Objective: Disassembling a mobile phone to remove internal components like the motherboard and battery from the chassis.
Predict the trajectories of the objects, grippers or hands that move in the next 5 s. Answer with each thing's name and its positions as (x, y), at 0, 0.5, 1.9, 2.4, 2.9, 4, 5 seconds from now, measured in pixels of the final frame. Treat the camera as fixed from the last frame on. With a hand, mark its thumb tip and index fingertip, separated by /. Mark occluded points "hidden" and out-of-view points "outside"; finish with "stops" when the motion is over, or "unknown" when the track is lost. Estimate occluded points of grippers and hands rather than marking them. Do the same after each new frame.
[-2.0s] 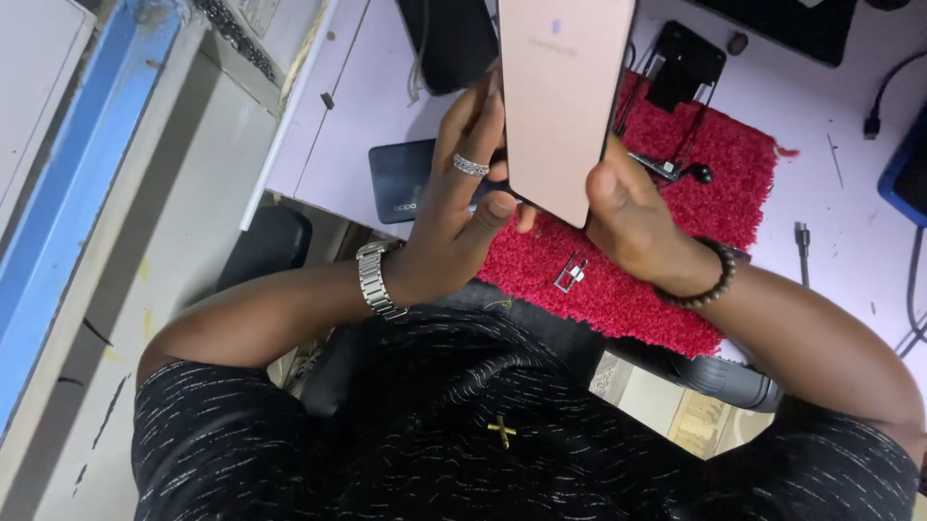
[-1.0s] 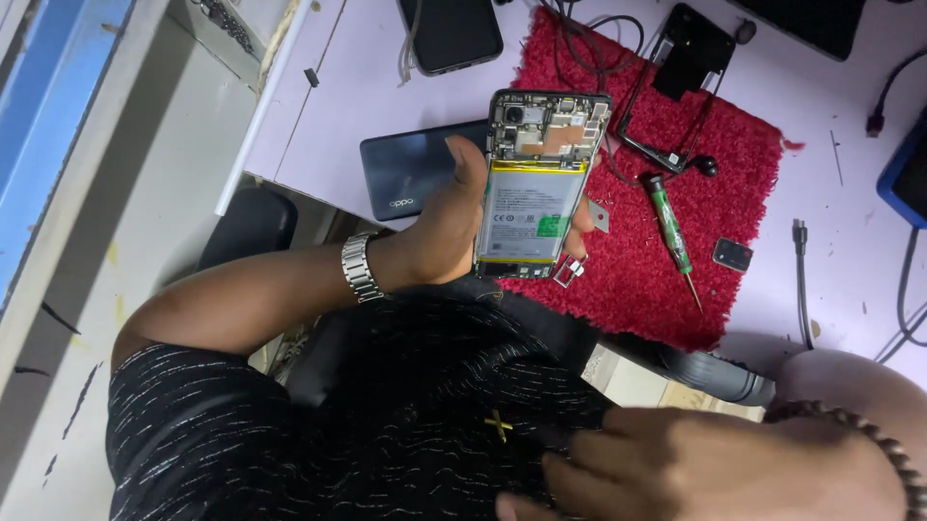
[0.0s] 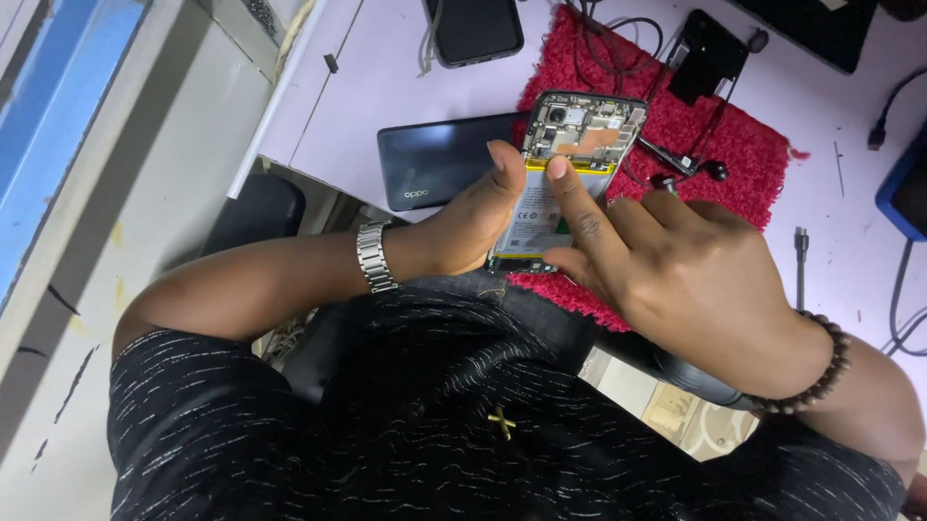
left hand: (502, 145)/(607, 166) (505, 146)/(606, 161) (515, 146)/(623, 136) (512, 146)/(622, 139) (508, 144)/(612, 190) (519, 147)/(621, 171) (505, 137)/(609, 199)

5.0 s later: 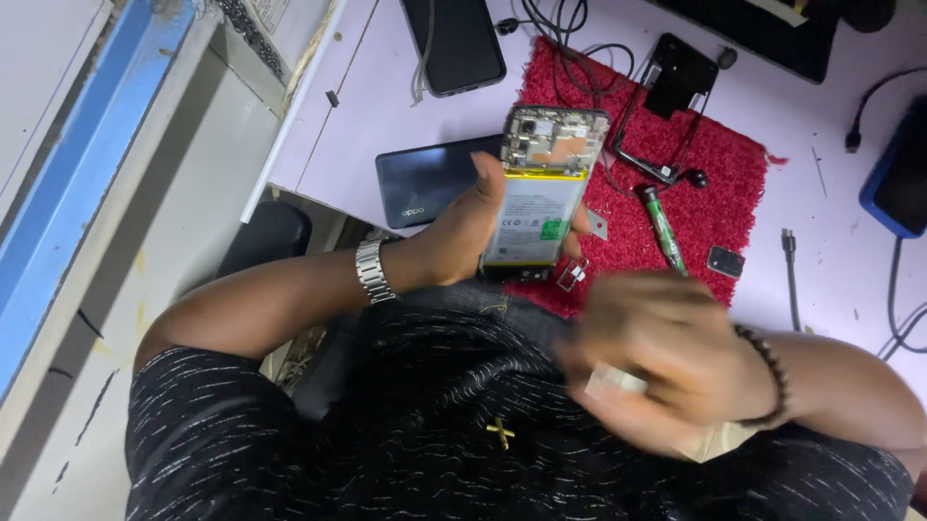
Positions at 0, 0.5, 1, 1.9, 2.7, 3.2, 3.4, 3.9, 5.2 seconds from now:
opened smartphone with exposed battery: (542, 192) (522, 116) (562, 115) (516, 142) (528, 170) (528, 172) (528, 171) (530, 133) (568, 231)
left hand: (478, 160)/(582, 213) (519, 208)/(469, 64) (507, 231)/(467, 80) (554, 249)/(514, 98) (535, 195)/(573, 128) (537, 199)/(577, 151) (536, 198)/(578, 151) (533, 179)/(536, 122) (578, 243)/(597, 244)
right hand: (587, 379)/(587, 366) (540, 220)/(545, 136) (562, 199)/(566, 106) (512, 269)/(528, 154) (508, 256)/(538, 166) (503, 262)/(536, 174) (505, 263)/(537, 170) (527, 263)/(553, 183) (614, 235)/(626, 232)

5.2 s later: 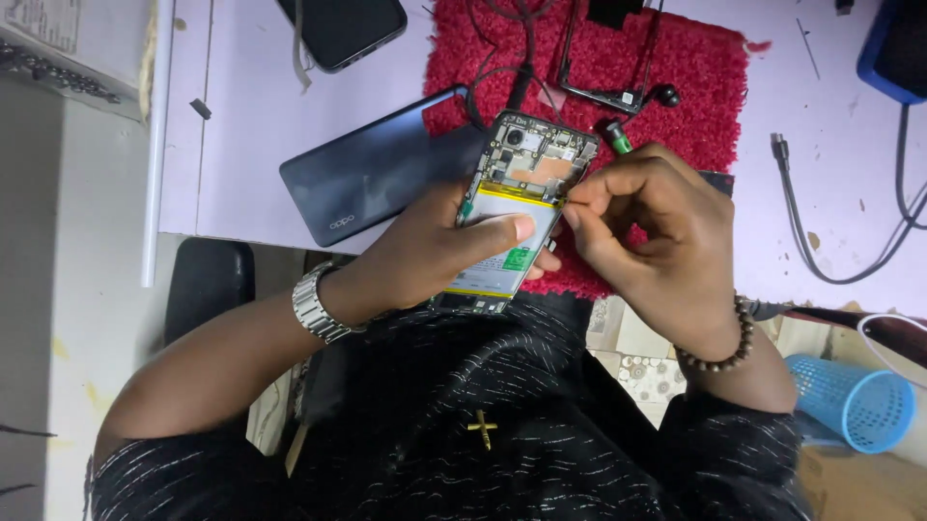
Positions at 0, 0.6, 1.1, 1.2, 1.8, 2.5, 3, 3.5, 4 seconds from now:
left hand: (527, 229)/(554, 215) (526, 226)/(539, 214) (527, 232)/(537, 227) (529, 235)/(541, 230) (523, 231)/(554, 186) (525, 239)/(548, 220) (524, 234)/(536, 227) (524, 237)/(543, 230) (520, 235)/(535, 224)
right hand: (570, 202)/(582, 197) (553, 198)/(567, 198) (549, 205)/(563, 206) (553, 208)/(569, 207) (547, 206)/(555, 202) (554, 212)/(562, 214) (555, 204)/(563, 206) (565, 208)/(571, 216) (535, 212)/(554, 206)

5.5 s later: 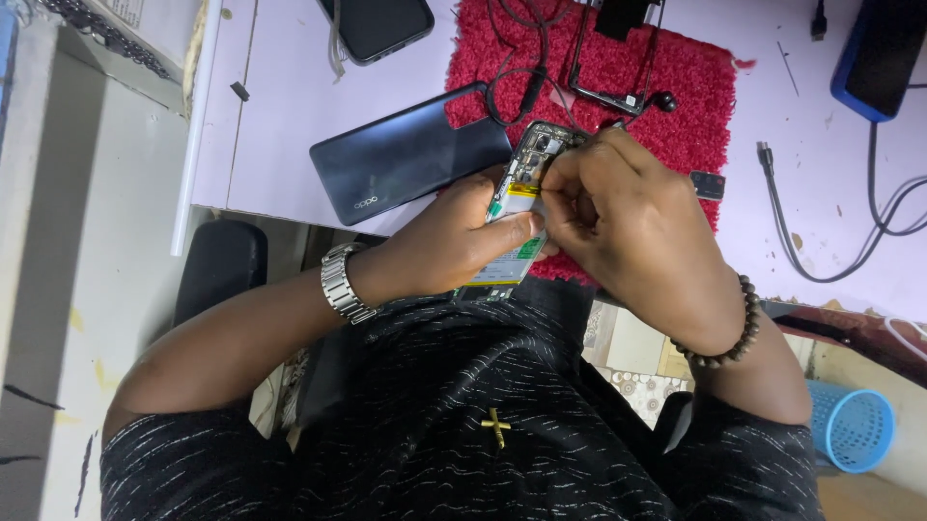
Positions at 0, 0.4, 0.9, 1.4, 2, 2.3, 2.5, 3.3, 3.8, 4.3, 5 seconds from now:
opened smartphone with exposed battery: (519, 211) (523, 205) (517, 202) (517, 208) (516, 213) (515, 211) (518, 204) (513, 199) (502, 193) (508, 208) (507, 198)
left hand: (537, 217)/(546, 215) (537, 216)/(532, 222) (542, 211)/(543, 215) (544, 212)/(573, 164) (539, 222)/(550, 210) (541, 219)/(545, 217) (539, 206)/(542, 216) (495, 167)/(562, 173) (415, 140)/(557, 206) (433, 157)/(573, 180) (447, 150)/(543, 155)
right hand: (551, 193)/(559, 190) (556, 197)/(564, 192) (543, 186)/(544, 182) (532, 192)/(540, 195) (540, 195)/(551, 194) (539, 194)/(547, 194) (562, 191)/(567, 188) (582, 190)/(592, 169) (557, 182)/(588, 201) (614, 212)/(598, 207) (520, 225)/(515, 202)

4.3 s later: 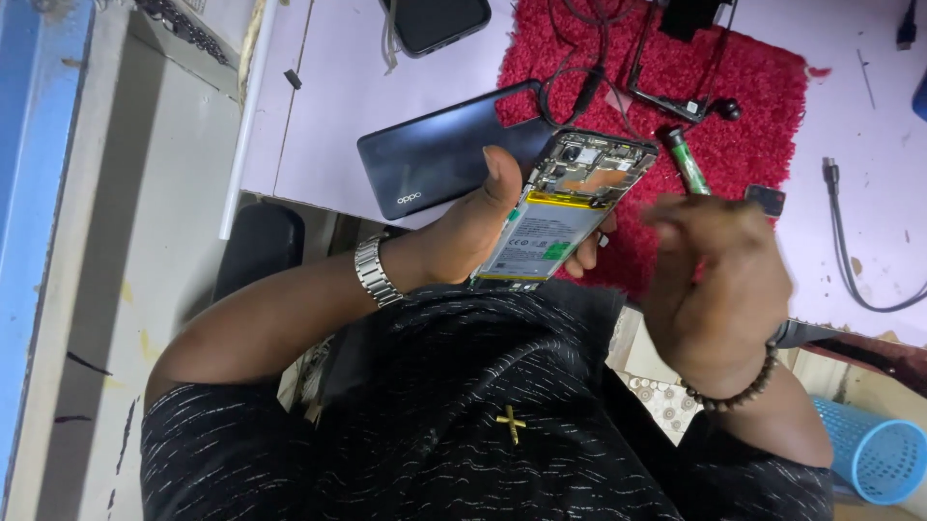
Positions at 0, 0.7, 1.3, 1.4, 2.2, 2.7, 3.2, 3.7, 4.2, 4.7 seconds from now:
left hand: (489, 156)/(627, 185) (501, 148)/(596, 156) (521, 183)/(581, 157) (501, 172)/(590, 157) (495, 157)/(579, 158) (511, 187)/(578, 161) (496, 169)/(588, 162) (492, 163)/(578, 155) (494, 164)/(580, 159) (484, 168)/(595, 165)
right hand: (673, 223)/(651, 216) (572, 230)/(571, 207) (560, 228)/(562, 206) (544, 227)/(549, 206) (532, 216)/(540, 204) (548, 234)/(547, 218) (542, 224)/(543, 214) (522, 229)/(540, 205) stops

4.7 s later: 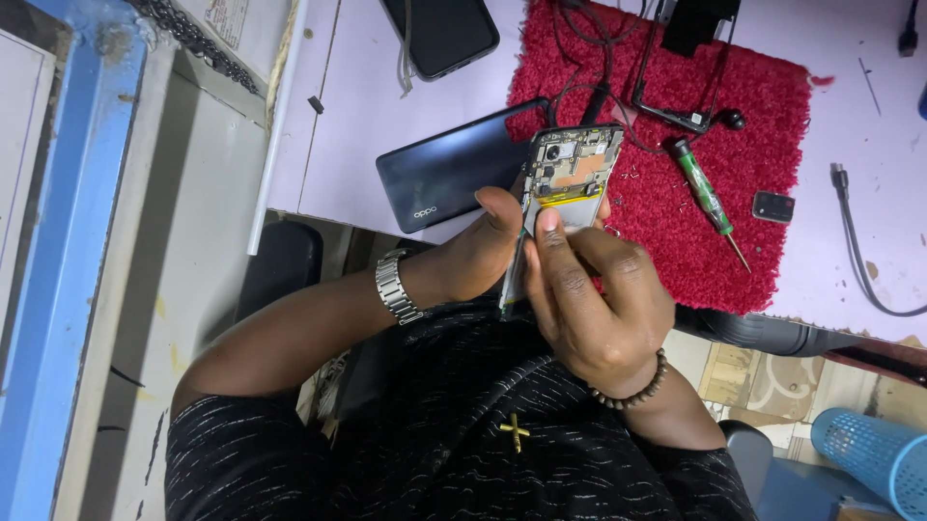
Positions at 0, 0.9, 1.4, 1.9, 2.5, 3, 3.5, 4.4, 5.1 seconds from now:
opened smartphone with exposed battery: (559, 211) (550, 204) (629, 206) (576, 165) (512, 131) (515, 135) (507, 134) (494, 134) (500, 141)
thin flat metal pry tool: hidden (642, 188) (643, 120) (626, 179) (608, 242) (603, 238) (604, 236) (596, 233) (590, 232)
left hand: (493, 182)/(600, 176) (492, 216)/(600, 152) (498, 151)/(605, 132) (583, 209)/(611, 162) (553, 178)/(555, 110) (561, 183)/(570, 121) (550, 179)/(565, 117) (543, 177)/(556, 112) (546, 186)/(566, 123)
right hand: (535, 238)/(552, 215) (671, 194)/(654, 194) (671, 108)/(659, 112) unknown

